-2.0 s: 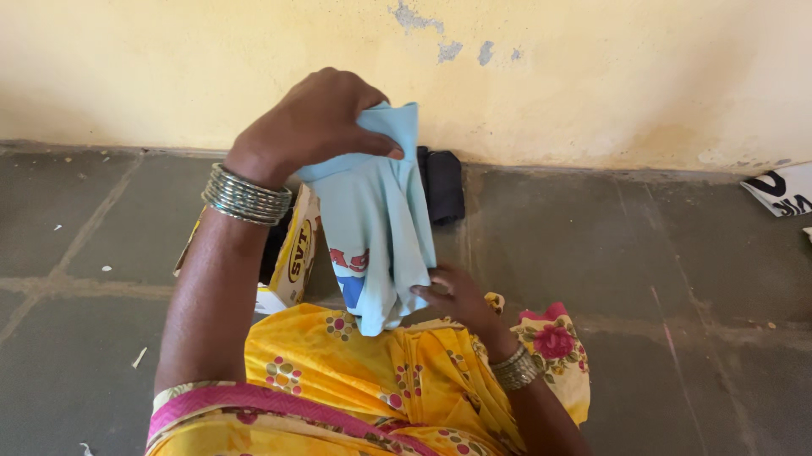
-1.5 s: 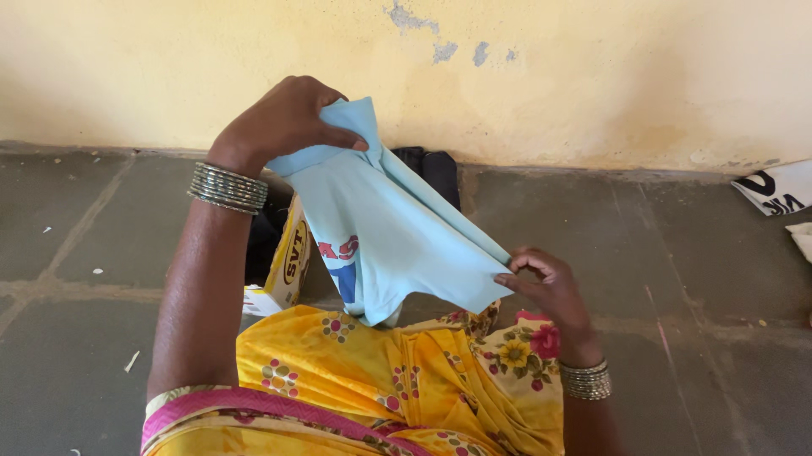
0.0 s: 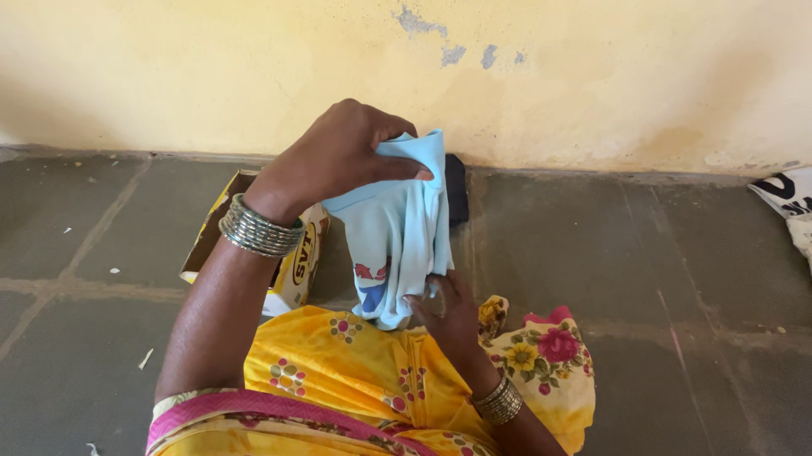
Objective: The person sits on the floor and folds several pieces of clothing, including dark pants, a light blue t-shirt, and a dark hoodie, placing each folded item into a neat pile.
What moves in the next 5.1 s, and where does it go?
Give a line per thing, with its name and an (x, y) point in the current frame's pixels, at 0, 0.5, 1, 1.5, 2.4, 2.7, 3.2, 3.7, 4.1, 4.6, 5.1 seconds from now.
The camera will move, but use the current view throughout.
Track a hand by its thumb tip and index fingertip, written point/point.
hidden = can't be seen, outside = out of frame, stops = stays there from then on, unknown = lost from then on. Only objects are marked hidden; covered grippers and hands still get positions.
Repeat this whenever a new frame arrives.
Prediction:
light blue t-shirt: (398, 231) (380, 220) (437, 212) (464, 251) (395, 142) (379, 155) (403, 151) (358, 165) (405, 220) (444, 181) (453, 254)
left hand: (424, 176)/(416, 142) (359, 144)/(346, 110) (349, 143)/(341, 118) (462, 224)/(466, 172) (386, 37)/(404, 10) outside (392, 2)/(409, 3) (289, 34)/(301, 6) (290, 147)/(296, 146) (331, 208)/(326, 183) (395, 326)/(387, 328)
right hand: (408, 298)/(427, 277) (461, 298)/(470, 296) (576, 202)/(588, 193) (455, 191)/(458, 162) (424, 273)/(424, 258) (396, 307)/(397, 298) (400, 310)/(429, 286) (492, 279)/(497, 274) (584, 230)/(583, 227) (571, 197)/(572, 188) (571, 271)/(574, 266)

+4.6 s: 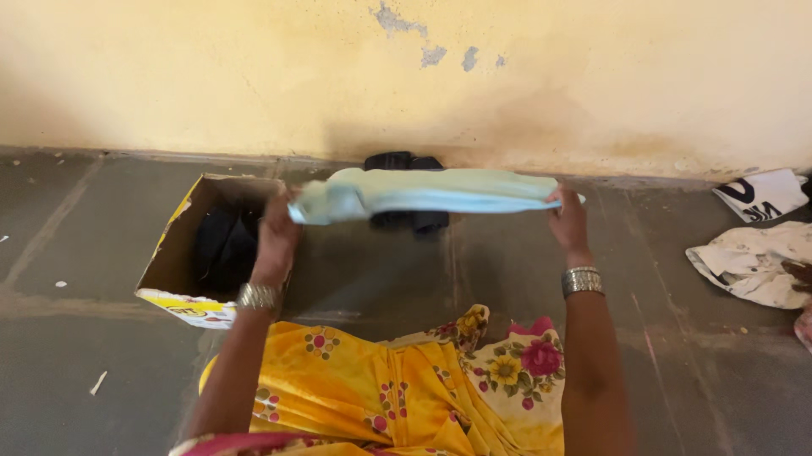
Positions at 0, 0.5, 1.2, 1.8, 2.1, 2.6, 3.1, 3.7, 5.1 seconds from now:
light blue t-shirt: (421, 191) (432, 264) (431, 267) (437, 276) (435, 280) (429, 278) (432, 275) (431, 275) (430, 285)
left hand: (300, 222)/(293, 196) (372, 342)/(364, 343) (344, 300)/(341, 302) (334, 287)/(341, 262) (338, 292)/(343, 279) (318, 281)/(300, 275) (334, 293)/(321, 289) (324, 279)/(315, 286) (362, 295)/(346, 292)
right hand: (551, 206)/(552, 197) (551, 279)/(553, 273) (382, 340)/(378, 327) (395, 342)/(398, 338) (396, 336)/(394, 330) (442, 263)/(441, 254) (423, 300)/(420, 289) (409, 312)/(402, 291) (400, 293)/(398, 282)

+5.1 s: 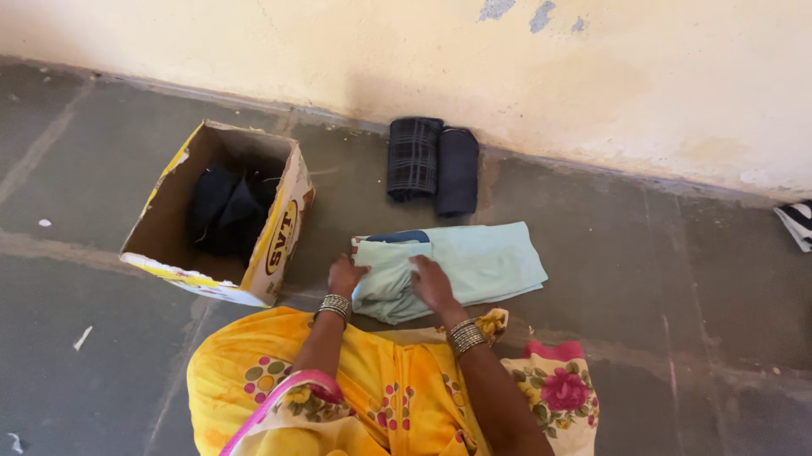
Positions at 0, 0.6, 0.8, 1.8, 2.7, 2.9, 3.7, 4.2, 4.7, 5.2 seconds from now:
light blue t-shirt: (447, 269) (425, 273) (439, 271) (441, 273) (439, 263) (434, 264) (513, 248) (485, 181) (494, 193) (494, 193)
left hand: (371, 267)/(354, 261) (368, 255)/(360, 247) (408, 253)/(403, 249) (397, 259)/(395, 266) (401, 263)/(400, 267) (404, 266)/(402, 269) (388, 311)/(386, 267) (382, 317)/(385, 265) (392, 292)/(384, 265) (244, 168)/(232, 153)
right hand: (413, 273)/(413, 261) (392, 284)/(387, 266) (430, 255)/(419, 259) (394, 278)/(414, 251) (460, 253)/(472, 240) (442, 261)/(455, 242) (484, 248)/(497, 241) (468, 209)/(473, 179) (402, 308)/(403, 291) (397, 312)/(395, 285)

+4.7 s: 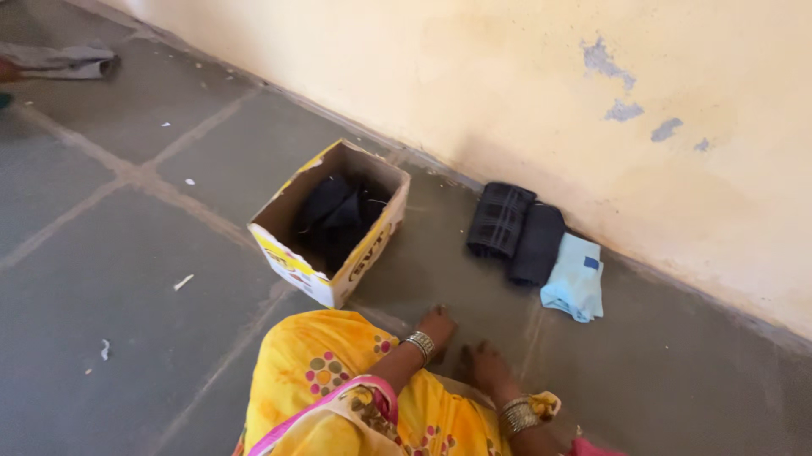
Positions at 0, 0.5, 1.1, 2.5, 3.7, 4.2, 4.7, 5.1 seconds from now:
navy shorts with white piping: (336, 220) (336, 220) (349, 227) (607, 302) (521, 354) (573, 390) (519, 337) (507, 290)
left hand: (456, 347)/(455, 318) (375, 193)/(372, 179) (339, 214)/(342, 207) (639, 284)/(684, 224) (436, 259)/(457, 264) (515, 401)/(564, 331) (539, 272)/(525, 257) (508, 286)/(545, 241)
right hand: (461, 365)/(466, 350) (457, 367)/(462, 341) (457, 386)/(463, 343) (470, 356)/(502, 338) (640, 364)/(656, 356) (670, 356)/(688, 350) (602, 333)/(614, 332) (554, 333)/(560, 331)

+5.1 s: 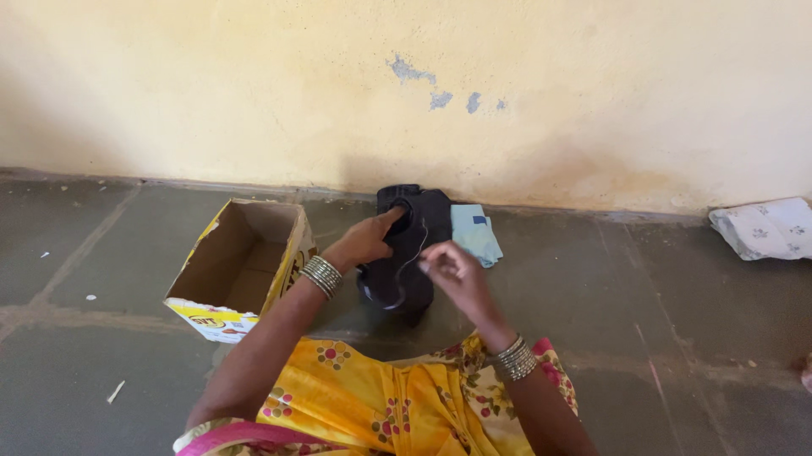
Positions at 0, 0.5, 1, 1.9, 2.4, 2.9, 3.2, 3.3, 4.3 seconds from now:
navy shorts with white piping: (401, 260) (401, 311) (399, 327) (362, 275) (417, 313) (422, 318) (423, 314) (406, 328) (409, 329)
left hand: (387, 251)/(400, 205) (383, 276)/(443, 254) (389, 267)/(374, 263) (364, 284)/(371, 284) (426, 314)/(410, 279) (428, 310)/(425, 282) (393, 290)/(388, 284) (380, 289)/(393, 286) (398, 302)/(380, 288)
right hand: (424, 265)/(428, 262) (429, 289)/(418, 286) (404, 313)/(394, 303) (433, 347)/(425, 328) (401, 318)/(396, 301) (419, 321)/(412, 307) (416, 318)/(408, 305) (410, 319)/(401, 306) (423, 317)/(411, 309)

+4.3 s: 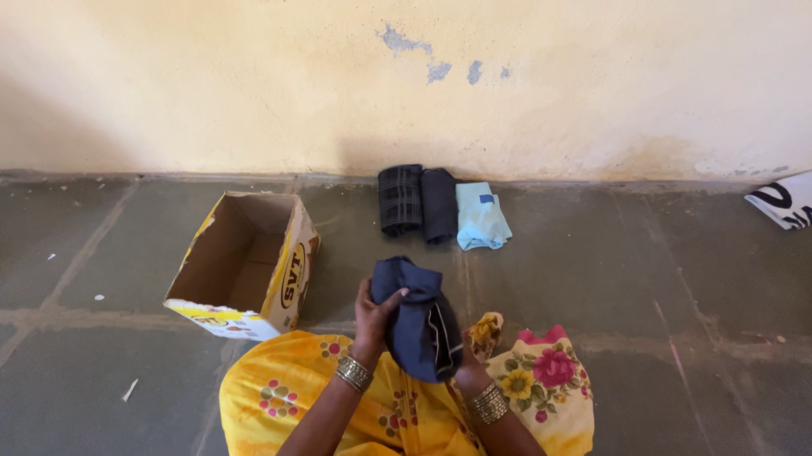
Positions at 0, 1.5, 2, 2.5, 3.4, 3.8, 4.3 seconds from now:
navy shorts with white piping: (417, 317) (393, 308) (383, 298) (361, 298) (346, 250) (359, 220) (353, 215)
left hand: (404, 291)/(386, 276) (386, 304)/(381, 278) (408, 317)/(409, 292) (348, 277)/(343, 278) (357, 281)/(336, 270) (381, 256)/(359, 242) (370, 278)/(363, 242)
right hand: (432, 304)/(419, 295) (415, 317)/(424, 301) (412, 323)/(414, 304) (423, 319)/(425, 311) (416, 331)/(421, 323) (415, 335)/(419, 326) (410, 333)/(413, 325)

